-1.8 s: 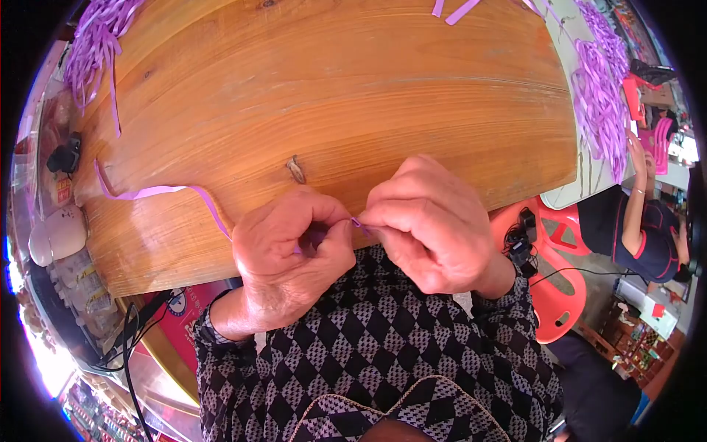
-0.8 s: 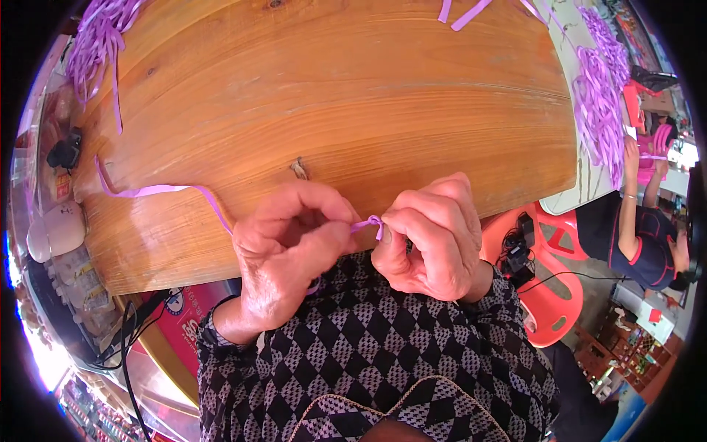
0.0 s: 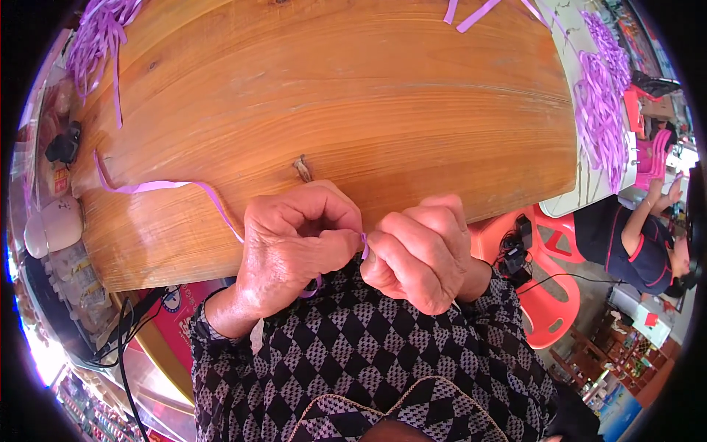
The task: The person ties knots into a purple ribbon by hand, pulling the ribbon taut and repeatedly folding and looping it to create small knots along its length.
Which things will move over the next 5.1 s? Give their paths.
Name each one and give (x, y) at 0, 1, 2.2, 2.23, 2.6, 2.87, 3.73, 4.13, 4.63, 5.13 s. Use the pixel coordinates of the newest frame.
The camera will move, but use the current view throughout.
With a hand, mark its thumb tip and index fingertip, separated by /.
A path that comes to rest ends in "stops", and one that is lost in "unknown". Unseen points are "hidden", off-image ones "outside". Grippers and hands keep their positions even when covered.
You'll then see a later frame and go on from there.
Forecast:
purple ribbon with clasp beads: (240, 238) (230, 229) (235, 234) (235, 234) (232, 231) (233, 230) (233, 222) (231, 229) (289, 123) (274, 150)
left hand: (350, 235)/(351, 235) (347, 238)/(343, 236) (352, 221)/(359, 214) (353, 222)/(361, 214) (346, 234)/(344, 215) (342, 235)/(336, 217) (345, 246)/(341, 242) (357, 265)/(357, 263) (215, 195)/(213, 178) (194, 187)/(188, 186)
right hand: (380, 232)/(383, 233) (371, 255)/(371, 241) (364, 235)/(375, 202) (366, 233)/(376, 200) (366, 238)/(375, 224) (378, 231)/(381, 225) (398, 244)/(398, 219) (405, 265)/(416, 264) (532, 117)/(533, 101) (320, 165)/(310, 143)

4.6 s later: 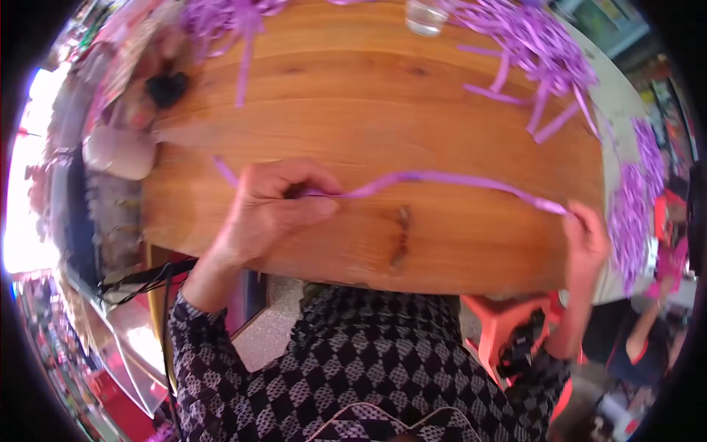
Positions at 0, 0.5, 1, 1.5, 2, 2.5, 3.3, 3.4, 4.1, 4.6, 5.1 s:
purple ribbon with clasp beads: (403, 177) (390, 193) (370, 204) (436, 197) (444, 195) (433, 183) (445, 171) (446, 171) (449, 171) (447, 170) (432, 159)
left hand: (335, 208)/(334, 194) (325, 194)/(314, 191) (308, 191)/(310, 179) (428, 241)/(427, 220) (233, 159)/(232, 178) (167, 139)/(177, 138) (413, 218)/(419, 199) (426, 231)/(431, 216) (431, 239)/(434, 232) (424, 238)/(421, 230) (398, 216)/(399, 211)
right hand: (570, 218)/(574, 205) (412, 216)/(414, 197) (370, 235)/(364, 217) (413, 244)/(424, 232) (565, 225)/(570, 220) (594, 237)/(597, 232) (489, 238)/(491, 223) (466, 241)/(471, 224) (464, 244)/(469, 222) (433, 251)/(447, 226) (465, 232)/(478, 208)

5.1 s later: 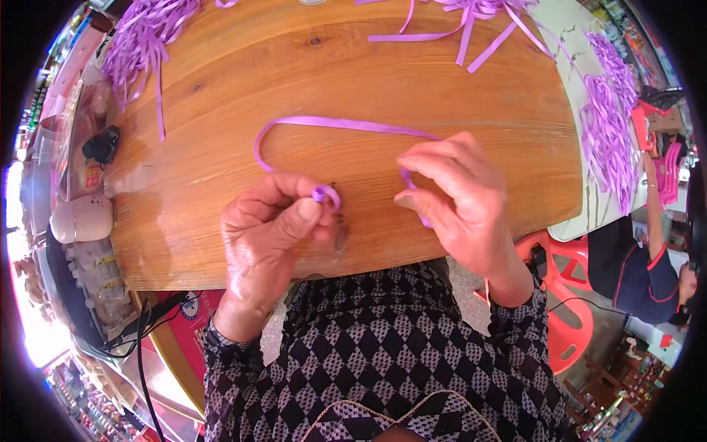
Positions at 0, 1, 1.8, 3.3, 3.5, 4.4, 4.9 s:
purple ribbon with clasp beads: (337, 123) (319, 122) (345, 147) (357, 159) (355, 162) (303, 178) (323, 170)
left hand: (310, 197)/(316, 191) (339, 204)/(347, 194) (169, 150)/(181, 139) (223, 204)/(227, 155) (213, 201)/(216, 179) (85, 229)/(87, 232) (95, 222)/(96, 221)
right hand: (406, 191)/(410, 160) (354, 182)/(360, 175) (282, 237)/(284, 229) (319, 228)/(321, 228) (322, 229)/(325, 228) (426, 170)/(426, 168) (458, 154)/(449, 146)

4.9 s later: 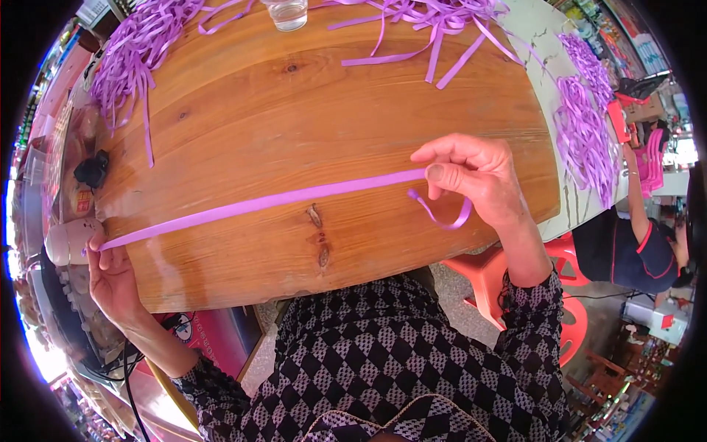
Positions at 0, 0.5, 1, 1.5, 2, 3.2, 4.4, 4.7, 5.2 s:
purple ribbon with clasp beads: (304, 194) (308, 197) (215, 236) (216, 227) (216, 227) (320, 189) (334, 205) (298, 190) (298, 183)
left hand: (89, 248)/(91, 247) (78, 250)/(80, 243) (353, 233)/(347, 225) (358, 238)/(356, 244) (359, 243)/(358, 246) (97, 219)/(97, 213) (266, 214)/(276, 218) (329, 245)/(331, 240) (342, 251)/(339, 242)
right hand: (428, 171)/(420, 164) (475, 171)/(474, 173) (394, 231)/(396, 232) (402, 226)/(389, 217) (399, 224)/(385, 219) (559, 146)/(552, 136) (421, 205)/(415, 201) (370, 253)/(367, 240) (381, 247)/(373, 246)

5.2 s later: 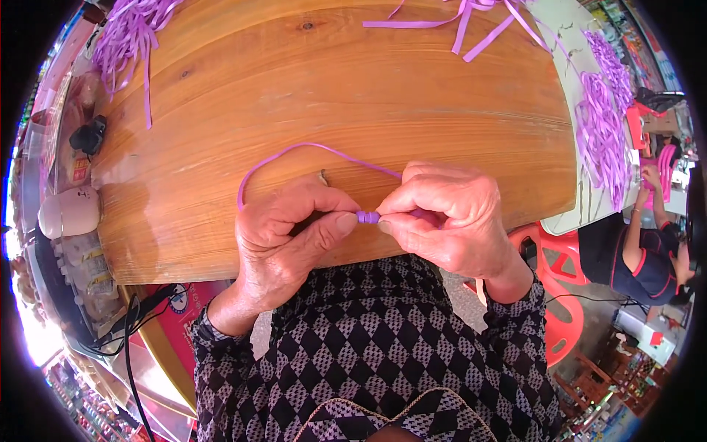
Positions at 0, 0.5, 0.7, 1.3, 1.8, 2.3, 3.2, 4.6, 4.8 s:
purple ribbon with clasp beads: (309, 144) (311, 144) (311, 144) (311, 142) (312, 139) (311, 143) (521, 146) hidden hidden
left hand: (354, 223)/(350, 212) (355, 220)/(349, 208) (354, 219)/(347, 207) (356, 222)/(347, 207) (359, 222)/(350, 212) (358, 229)/(347, 215) (350, 204)/(338, 135) outside (227, 5)/(228, 3)
right hand: (396, 221)/(388, 220) (392, 213)/(386, 211) (381, 216)/(387, 211) (373, 214)/(379, 207) (370, 217)/(380, 211) (369, 216)/(375, 214) (647, 94)/(643, 92) (426, 60)/(422, 60) (448, 87)/(442, 82)

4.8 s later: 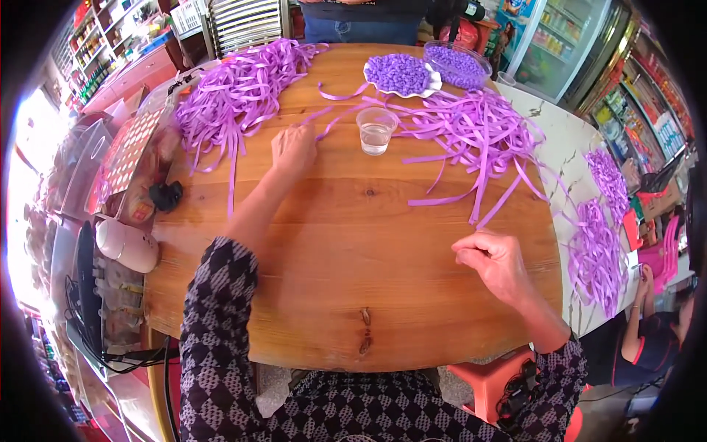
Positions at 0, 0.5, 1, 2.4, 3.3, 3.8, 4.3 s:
purple ribbon with clasp beads: (331, 110) (341, 234) (384, 251) (351, 291) (350, 299) (366, 298) (361, 298)
left hand: (308, 139)/(308, 136) (314, 285)/(314, 280) (340, 332)/(344, 313) (390, 316)/(390, 317) (385, 329)/(384, 323) (384, 334)/(380, 334) (385, 322)/(384, 323)
right hand: (462, 254)/(458, 250) (391, 270)/(387, 259) (401, 281)/(398, 268) (404, 355)/(394, 351) (396, 321)/(392, 323) (398, 326)/(398, 307) (395, 330)/(395, 323)

